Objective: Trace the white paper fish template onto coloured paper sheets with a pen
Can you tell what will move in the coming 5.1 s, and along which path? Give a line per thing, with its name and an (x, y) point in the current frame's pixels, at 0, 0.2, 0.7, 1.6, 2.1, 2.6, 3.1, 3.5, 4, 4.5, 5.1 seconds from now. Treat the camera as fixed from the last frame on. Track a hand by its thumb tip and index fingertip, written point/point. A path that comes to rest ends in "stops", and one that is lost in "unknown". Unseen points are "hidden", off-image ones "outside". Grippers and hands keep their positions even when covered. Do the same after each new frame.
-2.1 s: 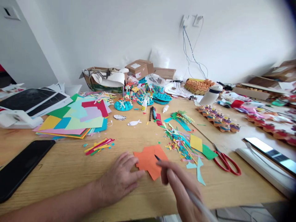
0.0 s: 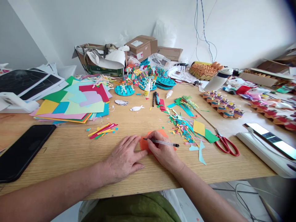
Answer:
right hand: (149, 141)/(147, 141) (149, 141)/(148, 142) (151, 142)/(150, 143) (150, 140)/(149, 142) (149, 140)/(148, 142) (153, 144)/(152, 145) (152, 144)/(152, 145) (149, 141)/(148, 142) (152, 143)/(152, 145) (153, 144)/(152, 145) (149, 141)/(149, 142)

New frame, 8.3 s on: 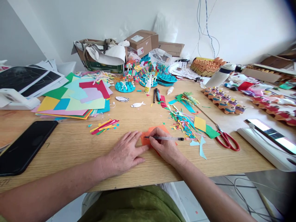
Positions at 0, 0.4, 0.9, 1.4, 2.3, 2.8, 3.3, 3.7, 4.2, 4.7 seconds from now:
orange paper piece: (146, 139) (146, 139) (146, 139) (146, 139) (146, 139) (146, 139) (146, 139) (146, 139) (163, 137) (160, 141)
clear pen with black tip: (164, 138) (163, 138) (163, 138) (163, 138) (193, 160) (197, 173) (190, 166) (188, 159) (180, 155) (176, 153)
left hand: (142, 159)/(149, 147) (142, 160)/(149, 146) (142, 160)/(148, 147) (142, 160)/(149, 147) (141, 157)/(151, 145) (138, 141)/(144, 131) (142, 124)/(146, 124) (141, 124)/(144, 123) (145, 126)/(146, 122) (140, 120)/(144, 120)
right hand: (151, 138)/(150, 139) (150, 138)/(149, 139) (151, 138)/(149, 139) (151, 137)/(149, 139) (173, 143)/(169, 143) (181, 157)/(172, 151) (177, 156)/(174, 149) (178, 151)/(175, 141) (172, 150)/(171, 140) (167, 148)/(167, 137)

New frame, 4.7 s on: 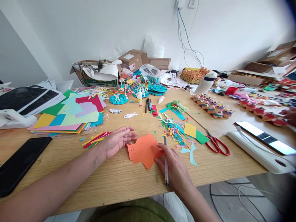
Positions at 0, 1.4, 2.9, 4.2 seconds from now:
orange paper piece: (146, 150) (145, 144) (146, 123) (148, 120)
clear pen with black tip: (166, 162) (169, 142) (163, 115) (164, 117)
left hand: (130, 131)/(134, 131) (142, 133)/(145, 130) (127, 119)/(130, 114) (128, 116)/(129, 113)
right hand: (158, 157)/(156, 146) (159, 137)/(157, 134) (157, 117)/(156, 114) (158, 116)/(158, 113)

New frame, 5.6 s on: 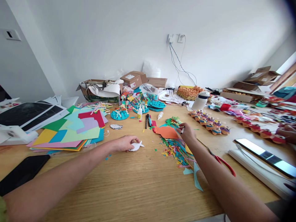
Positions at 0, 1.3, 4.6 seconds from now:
clear pen with black tip: (182, 130) (153, 147) (166, 144)
white paper fish template: (136, 146) (133, 127) (133, 127)
lilac paper sheet: (88, 124) (88, 124) (112, 118)
left hand: (132, 149)/(139, 145) (124, 126)/(123, 124) (90, 119)/(96, 119)
right hand: (177, 128)/(180, 127) (147, 141)/(144, 143) (152, 136)/(150, 134)

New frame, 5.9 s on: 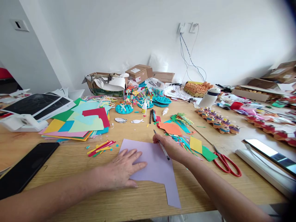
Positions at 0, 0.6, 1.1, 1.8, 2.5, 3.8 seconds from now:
clear pen with black tip: (162, 146) (169, 159) (175, 179) (176, 184) (176, 196) (172, 159)
lilac paper sheet: (150, 163) (145, 157) (142, 158) (145, 158) (146, 163) (147, 171)
left hand: (135, 189)/(146, 165) (134, 175)/(141, 159) (117, 150)/(123, 146) (107, 146)/(115, 147) (131, 180)/(141, 166) (136, 177)/(144, 163)
right hand: (162, 145)/(154, 144) (163, 155)/(159, 153) (168, 172)/(163, 168) (169, 175)/(164, 169) (168, 183)/(161, 178) (165, 153)/(164, 152)

